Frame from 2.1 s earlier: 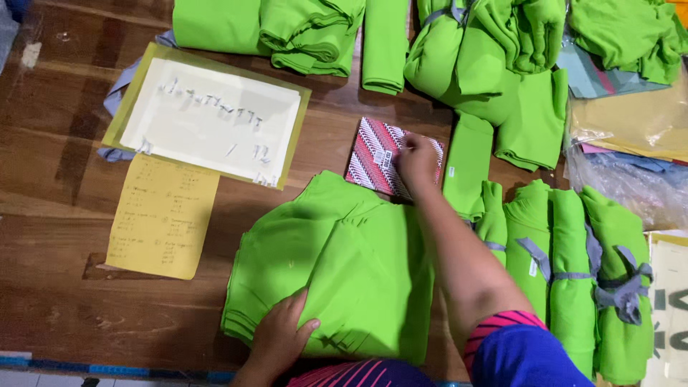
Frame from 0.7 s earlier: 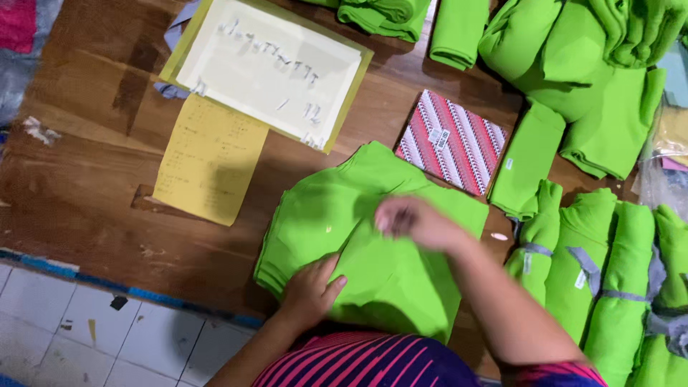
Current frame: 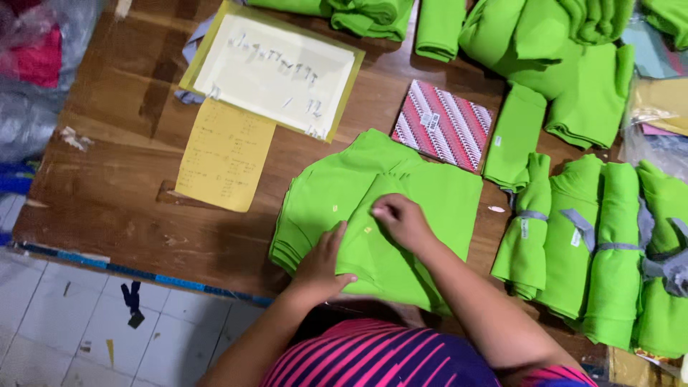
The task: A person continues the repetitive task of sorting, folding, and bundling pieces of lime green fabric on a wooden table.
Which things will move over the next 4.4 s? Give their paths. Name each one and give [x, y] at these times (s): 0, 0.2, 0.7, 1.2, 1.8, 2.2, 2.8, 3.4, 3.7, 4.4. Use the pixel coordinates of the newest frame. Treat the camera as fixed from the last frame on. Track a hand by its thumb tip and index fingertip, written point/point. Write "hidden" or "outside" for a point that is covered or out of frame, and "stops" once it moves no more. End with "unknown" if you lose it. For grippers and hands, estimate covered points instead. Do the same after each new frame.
stack of lime green fabric panels: [376, 224] [376, 222] [378, 222] [379, 219] [377, 218] [369, 220] [375, 220] [363, 218] [367, 220] [373, 220]
left hand: [355, 284]/[344, 225] [358, 279]/[373, 236] [322, 209]/[327, 213] [311, 200]/[323, 207] [303, 194]/[305, 199] [333, 225]/[339, 216] [335, 249]/[339, 215] [337, 247]/[339, 216] [301, 190]/[326, 198] [336, 222]/[332, 212]
right hand: [373, 216]/[375, 212] [405, 238]/[421, 215] [367, 199]/[360, 188] [357, 228]/[371, 197] [338, 234]/[359, 199] [359, 219]/[365, 204] [390, 243]/[394, 238] [352, 203]/[382, 229] [345, 219]/[358, 197] [355, 230]/[377, 201]

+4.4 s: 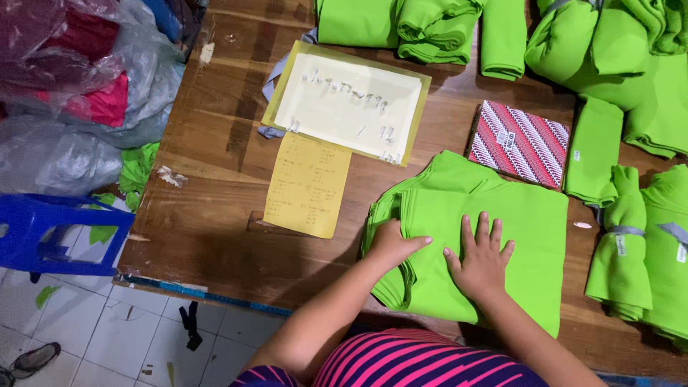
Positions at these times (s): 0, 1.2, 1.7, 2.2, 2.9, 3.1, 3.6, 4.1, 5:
stack of lime green fabric panels: [468, 243] [469, 241] [467, 243] [468, 241] [470, 246] [472, 248] [451, 259] [466, 269] [501, 289]
left hand: [433, 247]/[422, 236] [391, 217]/[392, 217] [404, 218]/[394, 220] [401, 218]/[390, 212] [398, 215]/[388, 213] [392, 243]/[381, 221] [406, 316]/[370, 296] [464, 294]/[436, 278] outside/[532, 340]
right hand: [446, 253]/[465, 224] [439, 250]/[454, 218] [435, 250]/[450, 220] [428, 254]/[440, 218] [506, 250]/[526, 222] [531, 264]/[570, 245] [507, 248]/[521, 217] [517, 272]/[524, 255] [584, 319]/[567, 254]

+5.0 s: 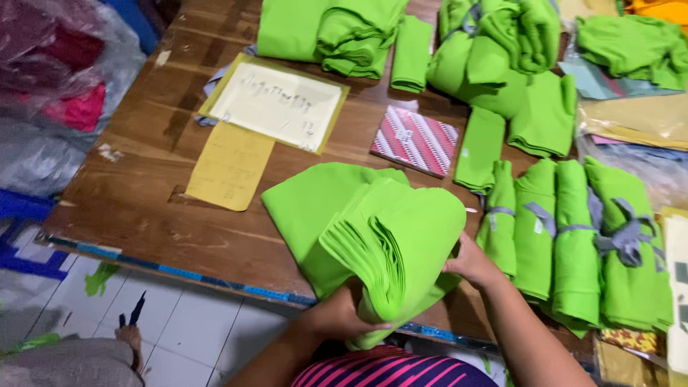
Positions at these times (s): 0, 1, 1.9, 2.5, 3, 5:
stack of lime green fabric panels: [371, 245] [362, 252] [347, 245] [328, 241] [326, 242] [423, 298]
left hand: [392, 333]/[385, 282] [389, 270]/[374, 280] [308, 274]/[305, 256] [276, 272]/[279, 252] [272, 280]/[274, 277] [277, 290]/[294, 298]
right hand: [441, 273]/[442, 227] [431, 311]/[420, 310] [450, 321]/[422, 312] [394, 340]/[398, 326] [410, 281]/[380, 263] [646, 302]/[607, 251]

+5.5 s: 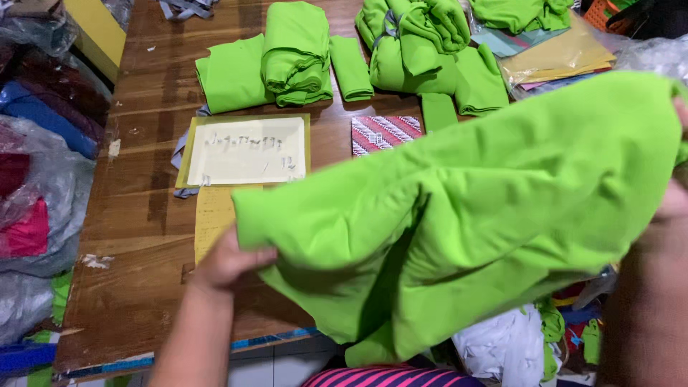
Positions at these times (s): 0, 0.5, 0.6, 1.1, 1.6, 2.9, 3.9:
stack of lime green fabric panels: [451, 215] [426, 99] [437, 118] [395, 268] [398, 262] [372, 240] [363, 230]
yellow paper with handwritten notes: [214, 218] [214, 218] [214, 218] [214, 218] [214, 218] [214, 218] [200, 210]
left hand: [271, 260]/[280, 222] [225, 73]/[226, 50] [240, 103]/[242, 85] [284, 297]/[273, 306] [339, 255]/[315, 243] [325, 252]/[294, 234] [269, 254]/[244, 239]
right hand: [679, 111]/[640, 96] [672, 69]/[629, 81] [624, 134]/[591, 142] [520, 297]/[510, 308] [463, 271]/[455, 247] [411, 190]/[409, 170] [386, 197]/[390, 178]

